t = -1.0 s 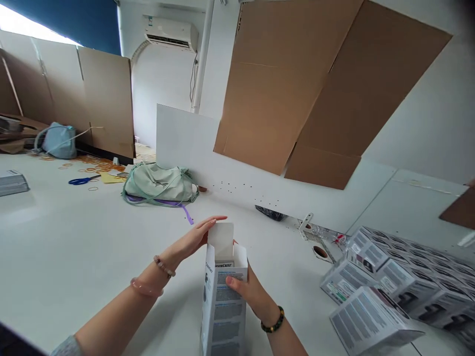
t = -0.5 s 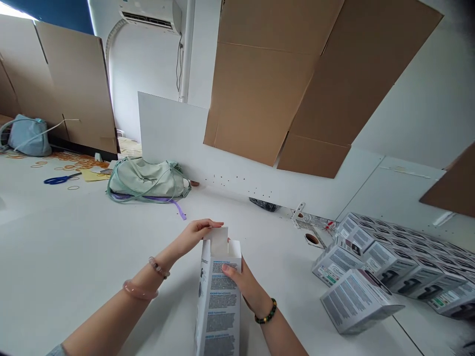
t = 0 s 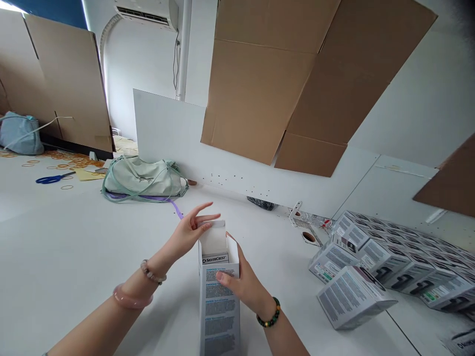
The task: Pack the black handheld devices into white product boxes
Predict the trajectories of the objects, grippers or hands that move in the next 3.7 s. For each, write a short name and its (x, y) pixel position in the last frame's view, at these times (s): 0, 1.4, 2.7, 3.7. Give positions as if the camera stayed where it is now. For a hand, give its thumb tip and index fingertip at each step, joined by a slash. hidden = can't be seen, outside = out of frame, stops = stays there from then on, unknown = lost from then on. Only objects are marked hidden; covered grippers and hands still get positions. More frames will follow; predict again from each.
white product box: (220, 295) (227, 257) (217, 241) (230, 258)
black handheld device: hidden hidden (248, 204) (238, 243)
left hand: (213, 219)/(212, 204) (229, 244)/(225, 220) (216, 234)/(206, 206) (233, 255)/(229, 247)
right hand: (216, 274)/(225, 233) (248, 260)/(231, 238) (252, 200)/(255, 193) (238, 243)/(237, 221)

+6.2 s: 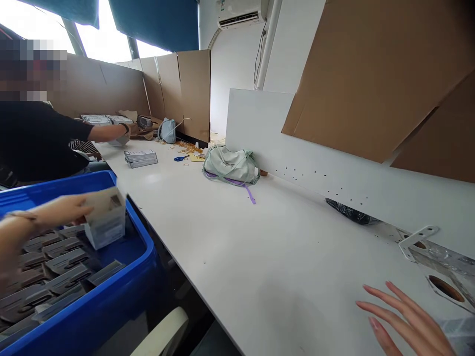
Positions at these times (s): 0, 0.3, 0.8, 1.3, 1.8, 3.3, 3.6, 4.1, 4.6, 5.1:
white product box: hidden hidden (309, 286) (303, 290) (306, 291) (317, 250) stops

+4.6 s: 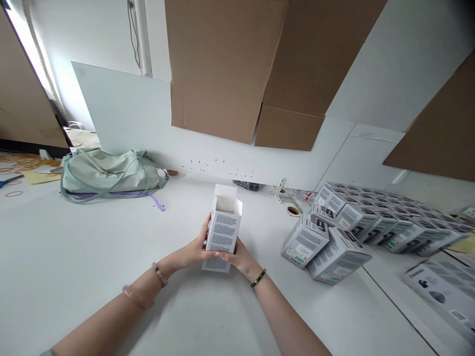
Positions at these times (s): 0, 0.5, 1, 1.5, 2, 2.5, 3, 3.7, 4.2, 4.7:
white product box: (223, 233) (222, 233) (223, 233) (223, 232) (222, 233) (223, 233) (224, 231) (224, 231) (205, 235) (197, 232)
left hand: (220, 250)/(210, 212) (220, 251)/(211, 211) (221, 256)/(210, 211) (218, 248)/(211, 211) (201, 218)/(202, 232) (214, 231)/(207, 211) (220, 239)/(212, 214) (221, 239)/(211, 215) (204, 218)/(194, 200) (192, 233)/(187, 199)
right hand: (218, 255)/(216, 233) (217, 255)/(216, 231) (218, 254)/(216, 230) (219, 253)/(216, 230) (219, 250)/(218, 234) (220, 249)/(217, 231) (222, 241)/(223, 227) (224, 238)/(224, 226) (224, 241)/(216, 229) (218, 206)/(220, 196)

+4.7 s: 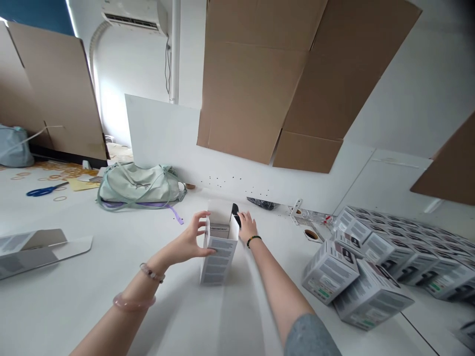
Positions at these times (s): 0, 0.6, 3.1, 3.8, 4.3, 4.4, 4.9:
white product box: (220, 249) (229, 258) (369, 329) (368, 315) stops
white product box: (36, 257) (36, 257) hidden (236, 257) (236, 289) (234, 289) (239, 301)
black handheld device: (237, 215) (264, 211) hidden hidden hidden hidden hidden
left hand: (215, 250)/(212, 215) (224, 257)/(221, 220) unknown
right hand: (235, 222)/(237, 213) (286, 209)/(281, 194) (337, 311)/(329, 293) (247, 234)/(248, 215) (260, 225)/(253, 216) (260, 226)/(252, 217) (271, 228)/(259, 226)

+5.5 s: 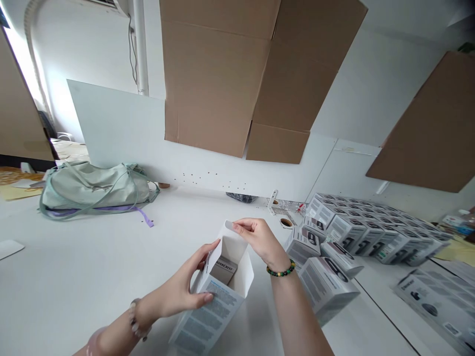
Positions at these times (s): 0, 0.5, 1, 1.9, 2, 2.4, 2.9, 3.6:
white product box: (214, 300) (211, 263) (206, 256) (205, 255) (206, 256) (206, 255) (190, 242) (199, 254)
black handheld device: hidden hidden hidden hidden hidden hidden (224, 221) (198, 230)
left hand: (213, 295)/(219, 242) (209, 263)/(200, 224) (206, 264)/(202, 228) (205, 261)/(214, 247) (205, 261)/(214, 248) (205, 258)/(208, 241) (196, 242)/(183, 221) (204, 258)/(192, 223)
right hand: (230, 224)/(226, 228) (228, 236)/(229, 206) (222, 259)/(201, 233) (217, 266)/(201, 252) (216, 266)/(200, 252) (220, 256)/(201, 249) (225, 234)/(225, 219) (199, 224)/(202, 217)

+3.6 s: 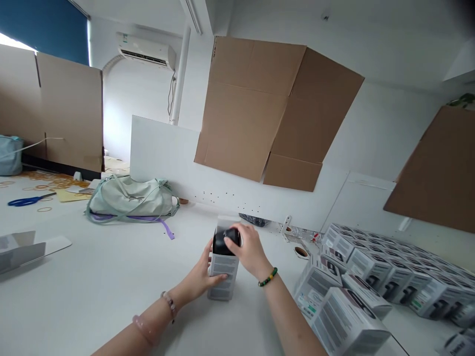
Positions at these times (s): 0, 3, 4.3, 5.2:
white product box: (223, 267) outside stops
white product box: (26, 256) (113, 251) (246, 294) (245, 274)
left hand: (226, 272)/(215, 237) (139, 227)/(136, 216) (234, 284)/(232, 250) (232, 273)/(223, 241)
right hand: (228, 235)/(230, 230) (252, 294)/(244, 276) (254, 228)/(247, 231) (251, 248)/(250, 219)

